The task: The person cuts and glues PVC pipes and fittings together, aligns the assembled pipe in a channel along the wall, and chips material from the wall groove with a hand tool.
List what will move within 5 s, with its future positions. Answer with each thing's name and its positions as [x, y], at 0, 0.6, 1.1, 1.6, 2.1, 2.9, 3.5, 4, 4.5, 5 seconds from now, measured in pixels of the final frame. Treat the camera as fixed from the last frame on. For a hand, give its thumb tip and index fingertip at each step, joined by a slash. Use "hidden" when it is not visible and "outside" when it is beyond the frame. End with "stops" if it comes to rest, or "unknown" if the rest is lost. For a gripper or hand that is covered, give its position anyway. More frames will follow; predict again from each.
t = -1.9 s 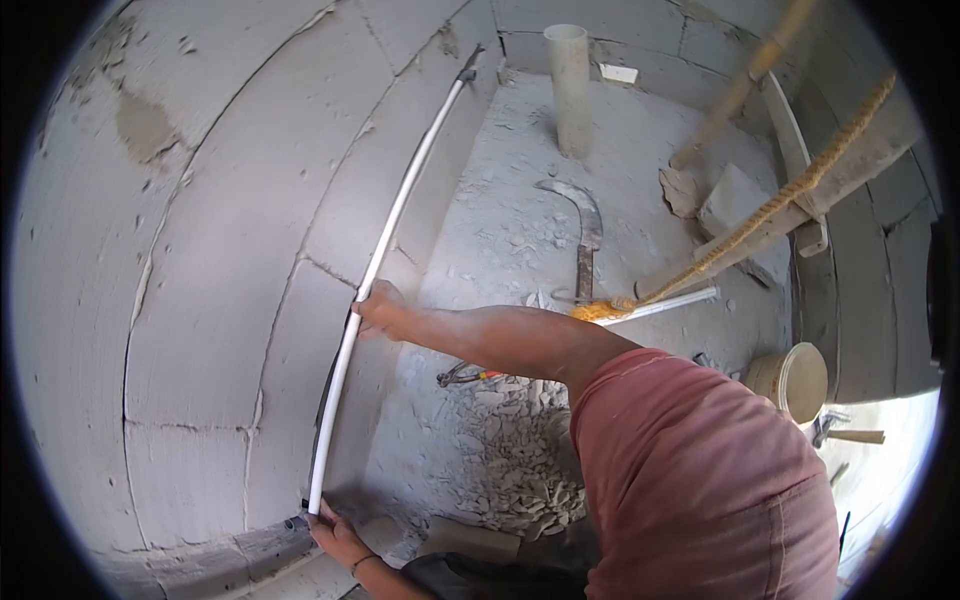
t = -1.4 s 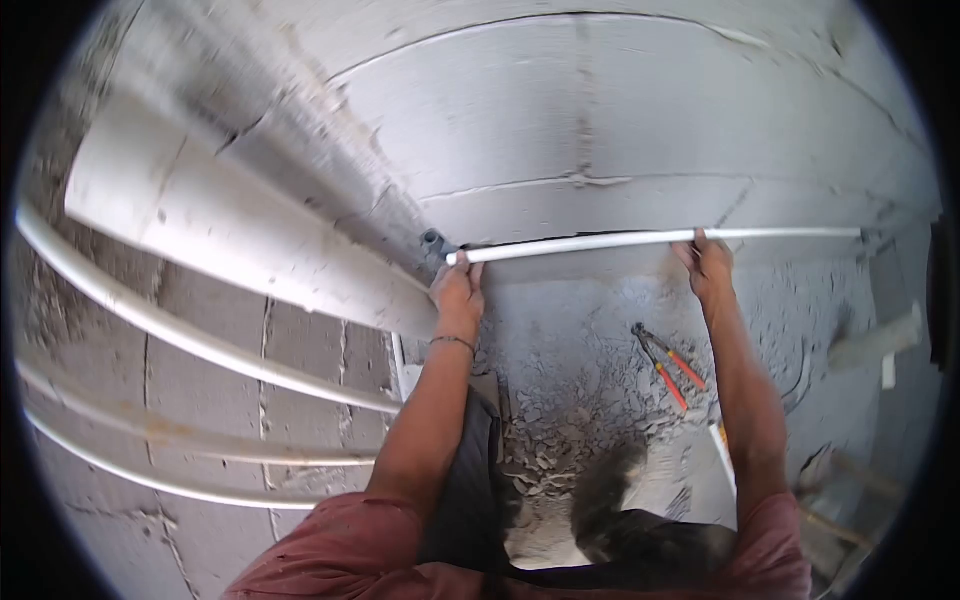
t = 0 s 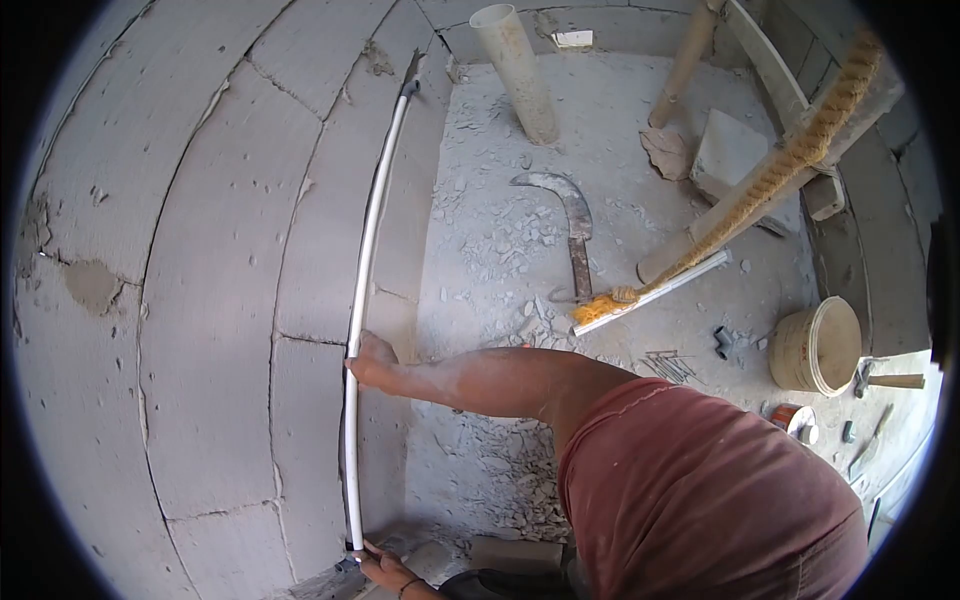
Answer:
long white PVC pipe: [360, 304] [360, 306] [360, 312] [358, 316] [354, 350] [350, 375] [347, 398] [343, 437] [353, 424] [365, 379]
left hand: [353, 549]/[354, 543] [357, 548]/[358, 545] [361, 549]/[359, 545] [355, 552]/[357, 543] [351, 554]/[360, 542] [356, 552]/[359, 544] [359, 546]/[357, 546] [353, 552]/[353, 548] [363, 549]/[365, 546] [374, 527]/[373, 518]
right hand: [346, 359]/[356, 349] [350, 362]/[360, 348] [349, 365]/[362, 349] [348, 365]/[361, 347] [346, 365]/[352, 357] [347, 367]/[352, 360] [354, 356]/[359, 360] [347, 359]/[350, 360] [353, 359]/[356, 358] [402, 358]/[394, 354]

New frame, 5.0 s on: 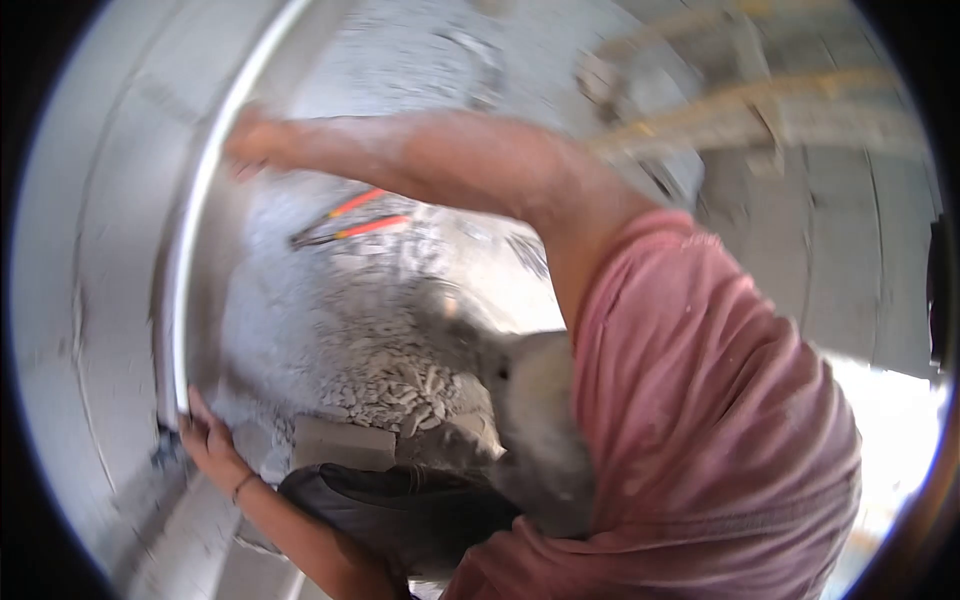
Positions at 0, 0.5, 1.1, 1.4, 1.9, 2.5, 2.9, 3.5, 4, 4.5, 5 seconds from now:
long white PVC pipe: [199, 187] [277, 123] [294, 102] [296, 97] [296, 98] [279, 135] [235, 180] [251, 212] [247, 227] stops
white glue can cap with brush: hidden [672, 362] [666, 372] [678, 377] [680, 383] [473, 412] [174, 385] [167, 397] [168, 413] stops
left hand: [189, 402]/[188, 390] [211, 352]/[213, 333] [209, 335]/[221, 316] [207, 335]/[217, 316] [207, 337]/[220, 316] [232, 338]/[242, 326] [228, 337]/[232, 326] [241, 318]/[241, 306] [237, 328]/[242, 315] stops
right hand: [251, 163]/[243, 157] [673, 353]/[677, 358] [662, 378]/[672, 369] [671, 382]/[684, 372] [674, 385]/[687, 379] [665, 323]/[650, 318] [186, 399]/[174, 376] [177, 411]/[165, 383] [181, 426]/[168, 401] stops

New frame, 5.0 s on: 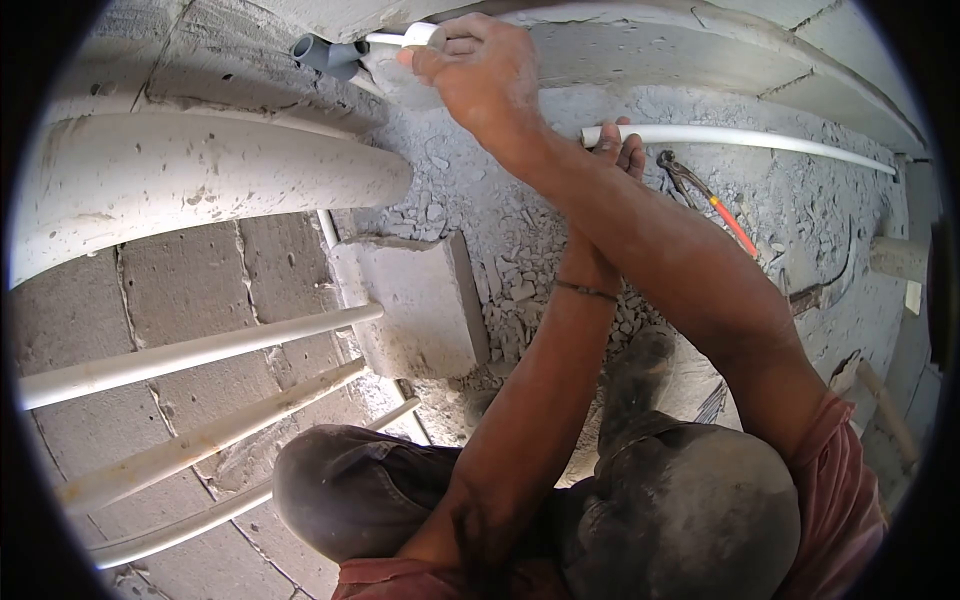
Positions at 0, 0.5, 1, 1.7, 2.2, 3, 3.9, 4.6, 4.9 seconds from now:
long white PVC pipe: [756, 138] [757, 138] [755, 136] [754, 135] [752, 136] [755, 134] [797, 131] [838, 210] [849, 264]
white glue can cap with brush: [420, 37] [405, 45] [424, 60] [410, 49] [405, 41] [407, 46] [678, 95] [635, 596] [631, 566]
left hand: [608, 129]/[604, 127] [605, 130]/[601, 127] [604, 126]/[600, 124] [601, 132]/[601, 125] [604, 128]/[601, 125] [602, 126]/[599, 124] [638, 119]/[649, 110] [732, 207]/[714, 187] [767, 278]/[751, 273]
right hand: [402, 62]/[432, 46] [394, 66]/[426, 54] [405, 86]/[443, 75] [405, 43]/[417, 60] [388, 64]/[421, 56] [395, 71]/[427, 47] [679, 148]/[707, 121] [634, 592]/[640, 596] [627, 567]/[637, 568]

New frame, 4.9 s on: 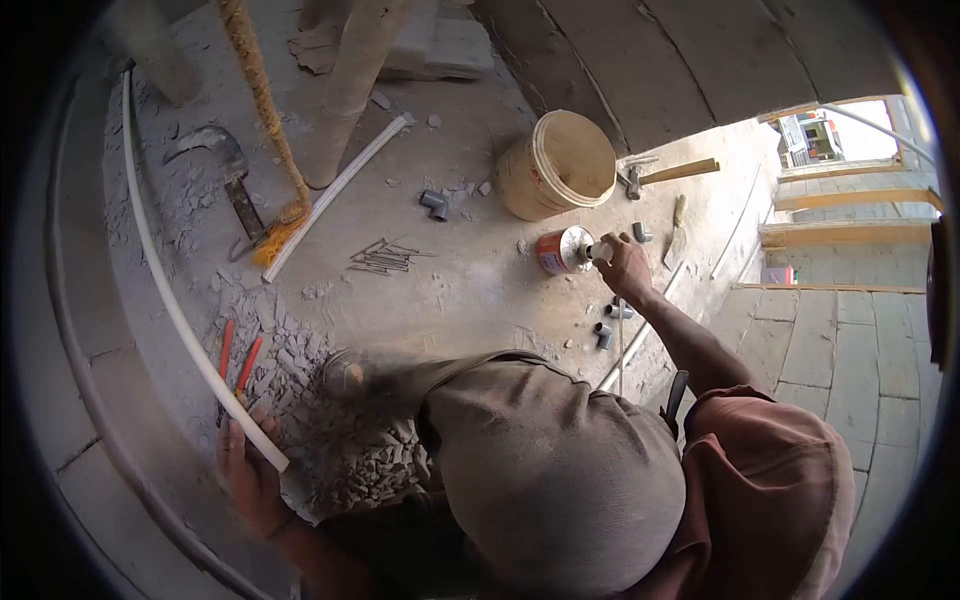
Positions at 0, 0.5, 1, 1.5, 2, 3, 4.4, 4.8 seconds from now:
long white PVC pipe: [162, 288] [192, 336] [193, 344] [195, 342] [197, 344] [195, 349] [167, 281] [170, 284]
white glue can cap with brush: [600, 253] [625, 239] [316, 398] [313, 397] [315, 394] [316, 393] [590, 252] [635, 249]
left hand: [229, 424]/[237, 404] [222, 386]/[237, 368] [235, 386]/[244, 368] [231, 385]/[239, 366] [230, 382]/[237, 361] [221, 393]/[222, 354] [222, 380]/[226, 351] [224, 379]/[229, 349]
right hand: [600, 262]/[603, 241] [614, 248]/[616, 230] [326, 408]/[311, 392] [320, 407]/[311, 393] [322, 405]/[313, 389] [330, 404]/[310, 387] [592, 264]/[594, 245] [630, 259]/[637, 243]

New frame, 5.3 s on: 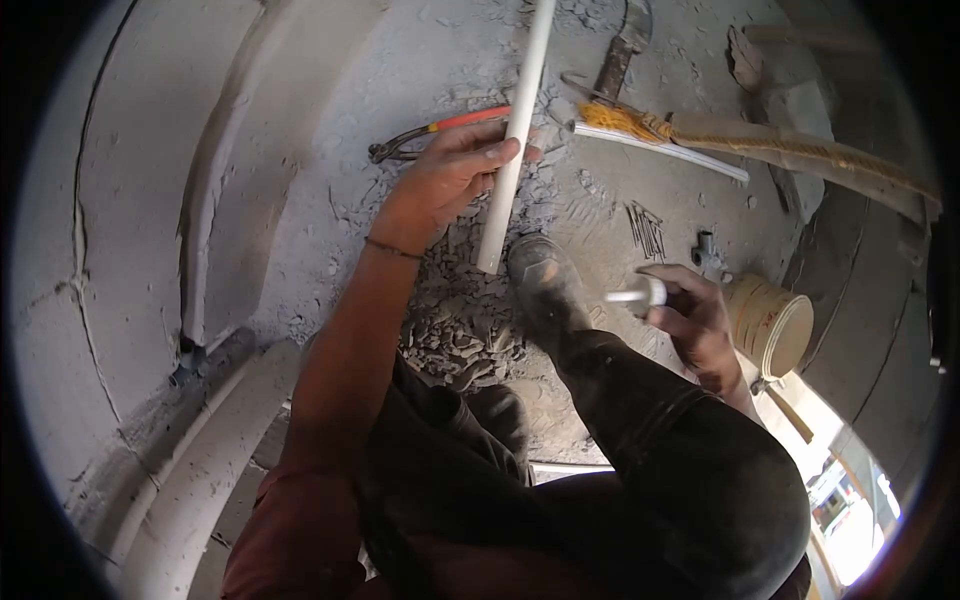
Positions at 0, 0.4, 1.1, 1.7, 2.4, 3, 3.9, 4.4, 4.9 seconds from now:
long white PVC pipe: [526, 93] [522, 81] [522, 85] [518, 87] [520, 84] [520, 91] [519, 73] stops
white glue can cap with brush: [650, 294] [566, 255] [569, 262] [571, 257] [570, 263] [562, 260] [562, 257] [557, 262] [561, 267]
left hand: [513, 144]/[529, 132] [513, 149]/[517, 123] [501, 141]/[525, 122] [505, 139]/[525, 121] [494, 134]/[525, 118] [498, 132]/[526, 122] [487, 128]/[526, 109] [490, 127]/[526, 115] [495, 130]/[525, 110]
right hand: [648, 317]/[647, 276] [565, 277]/[561, 244] [567, 284]/[564, 249] [566, 282]/[563, 243] [569, 282]/[563, 246] [563, 279]/[556, 247] [566, 277]/[561, 245] [562, 282]/[558, 252] [561, 286]/[556, 254]

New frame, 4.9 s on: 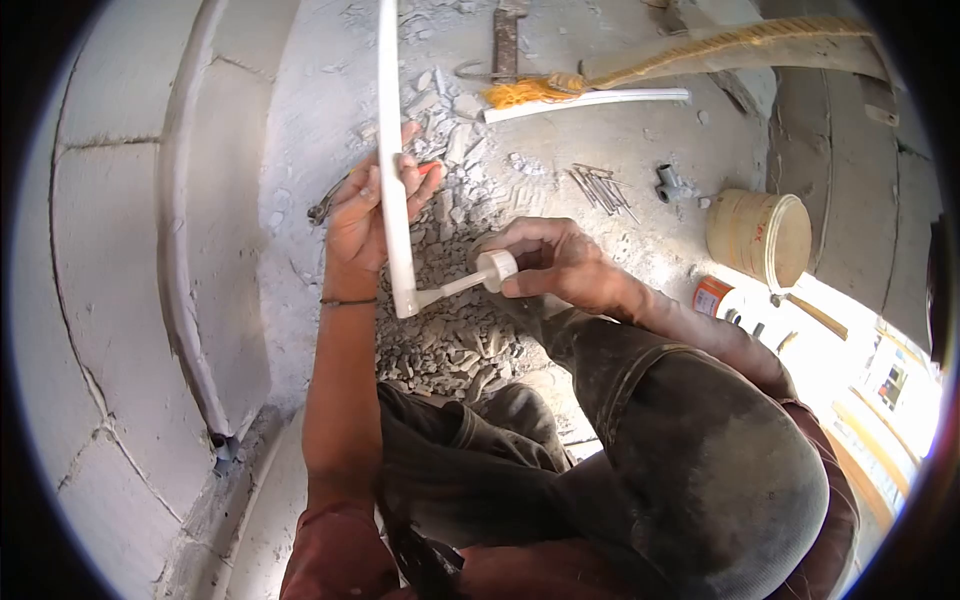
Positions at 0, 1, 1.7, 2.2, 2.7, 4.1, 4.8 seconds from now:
long white PVC pipe: [390, 105] [403, 38] [363, 18] [270, 92] [195, 190] [170, 208] [173, 208]
white glue can cap with brush: [495, 270] [759, 333] [746, 304] hidden hidden hidden hidden
left hand: [379, 170]/[409, 132] [388, 167]/[413, 131] [350, 192]/[365, 172] [279, 259]/[267, 258] [236, 402]/[217, 399] [189, 387]/[197, 382] [192, 389]/[199, 383]
right hand: [501, 289]/[487, 258] [757, 337]/[765, 324] [726, 306]/[748, 278] outside [245, 16]/outside outside outside

